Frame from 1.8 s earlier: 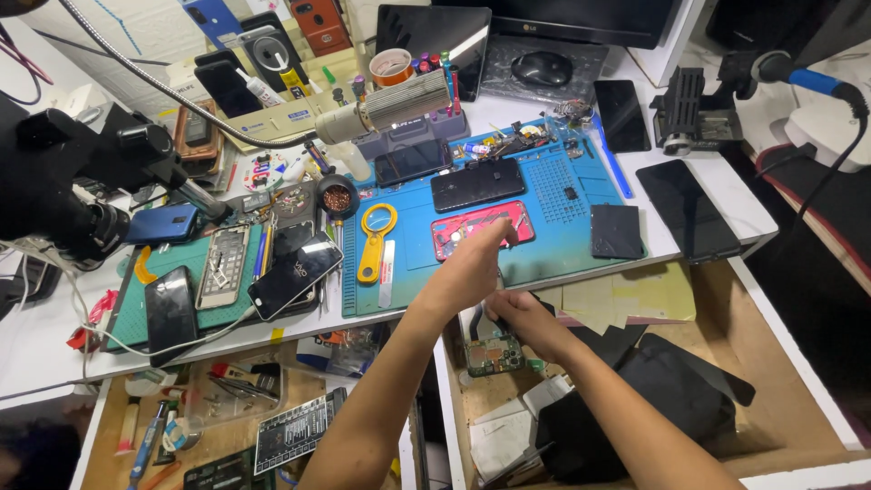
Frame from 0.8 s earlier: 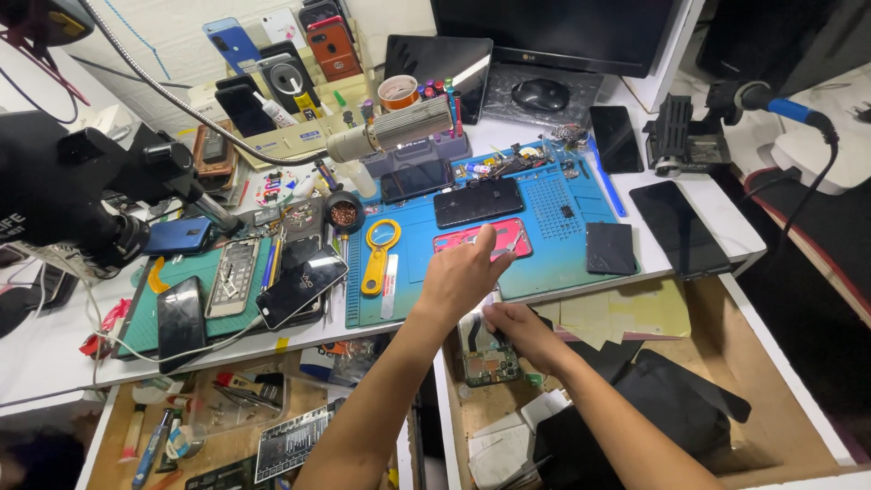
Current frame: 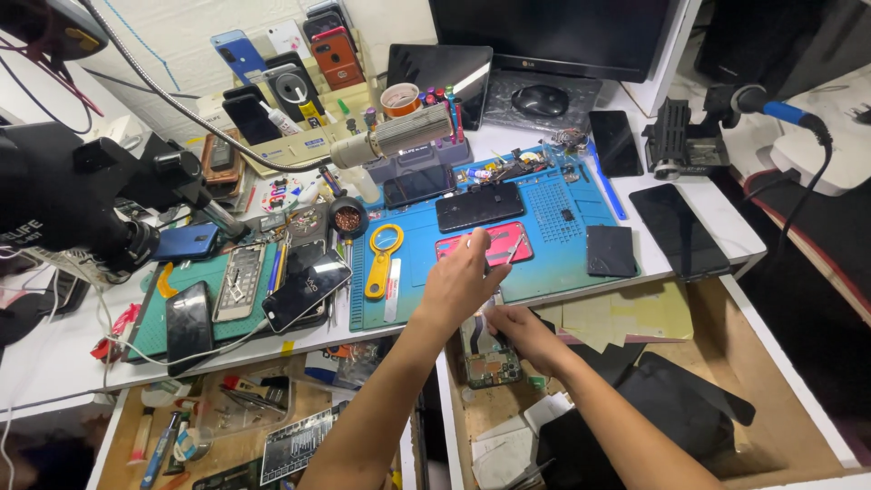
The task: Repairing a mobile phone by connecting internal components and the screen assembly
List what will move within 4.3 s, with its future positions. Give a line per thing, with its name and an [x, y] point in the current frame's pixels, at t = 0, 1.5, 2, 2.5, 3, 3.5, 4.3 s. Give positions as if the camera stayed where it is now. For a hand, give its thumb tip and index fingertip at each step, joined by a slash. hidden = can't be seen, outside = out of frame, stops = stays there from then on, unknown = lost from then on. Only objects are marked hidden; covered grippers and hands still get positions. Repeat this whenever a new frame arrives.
small black precision screwdriver: [485, 264] [458, 345] [463, 352] [461, 350] stops
thin silver metal strip: [516, 248] [516, 248] [516, 248] [516, 248] [516, 248] [512, 251] [489, 238]
left hand: [507, 272]/[489, 250] [475, 335]/[479, 351] [476, 341]/[489, 346] [473, 339]/[488, 342] [472, 338]/[488, 336] [472, 337]/[485, 343] [468, 337]/[482, 349]
right hand: [488, 310]/[494, 331] [536, 277]/[539, 304] [492, 228]/[502, 240] [477, 234]/[478, 230] [519, 252]/[510, 245] [514, 244]/[525, 243] [503, 222]/[513, 230]

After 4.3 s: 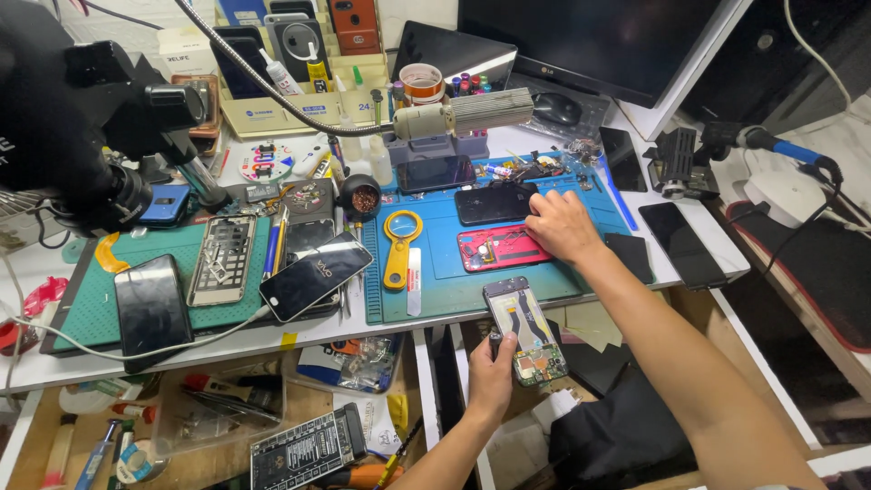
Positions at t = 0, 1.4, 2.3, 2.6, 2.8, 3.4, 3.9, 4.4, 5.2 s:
small black precision screwdriver: [494, 343] [448, 286] [480, 281] [465, 274] [470, 283] [487, 256] [476, 237] [511, 254] [515, 260]
left hand: [510, 333]/[521, 346] [462, 288]/[462, 276] [484, 284]/[481, 282] [472, 279]/[473, 277] [482, 290]/[477, 285] [488, 265]/[483, 262] [487, 242]/[490, 232] [516, 263]/[516, 241] [514, 265]/[518, 249]
right hand: [530, 220]/[539, 229] [543, 305]/[513, 301] [547, 301]/[514, 300] [548, 301]/[516, 301] [548, 302]/[515, 303] [548, 301]/[516, 301] [549, 304]/[520, 303] [546, 308]/[516, 307] [541, 306]/[511, 306]

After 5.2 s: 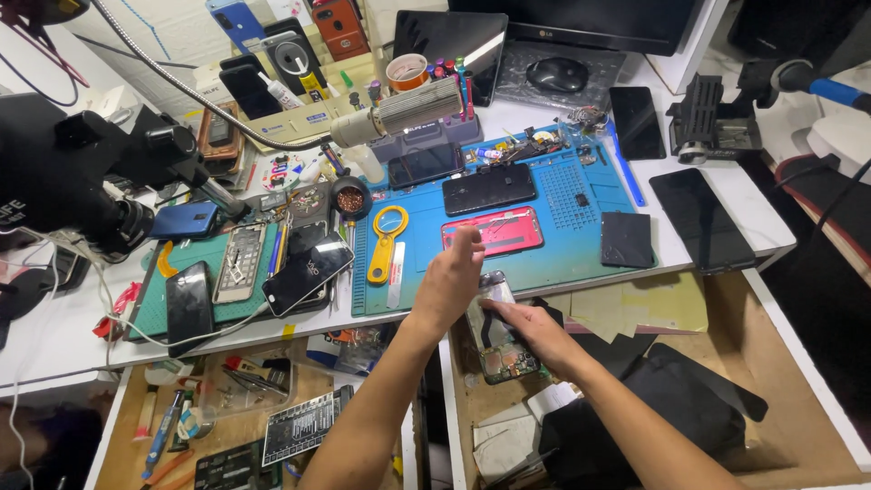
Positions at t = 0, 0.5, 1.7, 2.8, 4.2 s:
left hand: [478, 259]/[477, 244] [478, 249]/[453, 251] [487, 259]/[456, 243] [470, 256]/[469, 239] [482, 255]/[479, 236]
right hand: [497, 302]/[477, 301] [496, 308]/[479, 307] [511, 301]/[489, 301] [505, 309]/[484, 300] [495, 320]/[501, 332]

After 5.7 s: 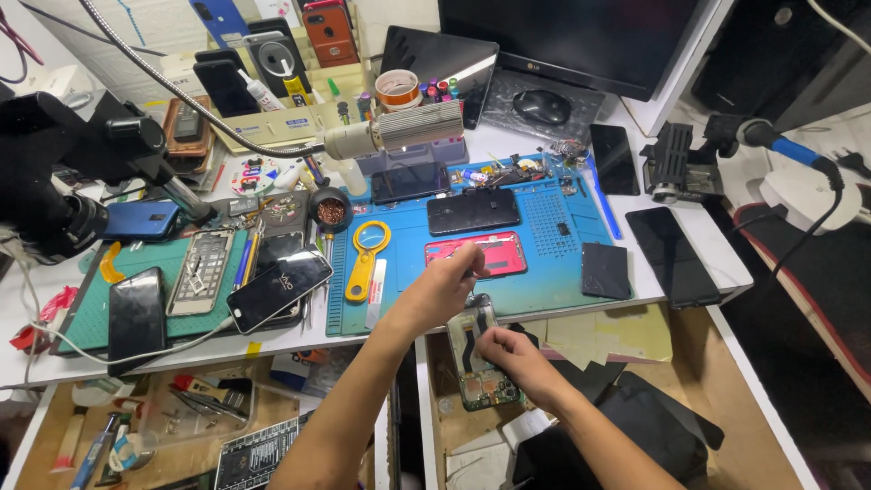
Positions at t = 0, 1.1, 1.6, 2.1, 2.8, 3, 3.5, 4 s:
small black precision screwdriver: [474, 276] [474, 267] [468, 270] [464, 272] [458, 313] [461, 317] [416, 321] [444, 358]
left hand: [468, 277]/[477, 272] [496, 266]/[476, 264] [492, 270]/[464, 266] [467, 281]/[472, 264] [461, 323]/[469, 298] [463, 326]/[469, 300] [440, 316]/[437, 329] [462, 351]/[469, 364]
right hand: [476, 341]/[487, 358] [476, 340]/[489, 359] [477, 341]/[482, 361] [478, 341]/[479, 360] [483, 335]/[478, 357] [482, 334]/[479, 357] [481, 334]/[489, 359] [496, 336]/[490, 354]

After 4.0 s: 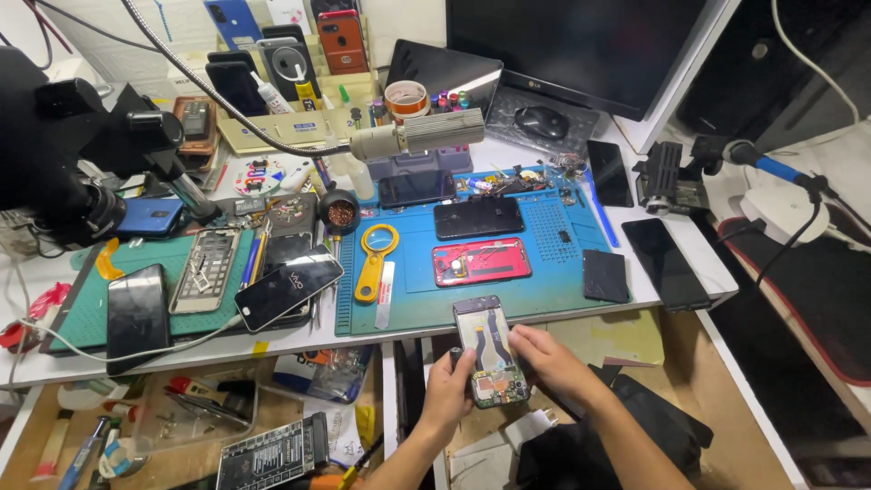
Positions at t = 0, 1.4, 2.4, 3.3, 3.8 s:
small black precision screwdriver: [455, 357] [455, 358] [459, 275] [471, 275] [506, 274]
left hand: [472, 350]/[479, 363] [472, 348]/[476, 365] [476, 273]/[465, 257] [482, 270]/[477, 255] [506, 278]/[518, 266]
right hand: [507, 334]/[500, 352] [523, 308]/[506, 285] [522, 308]/[478, 321] [520, 306]/[477, 320] [525, 297]/[474, 310]

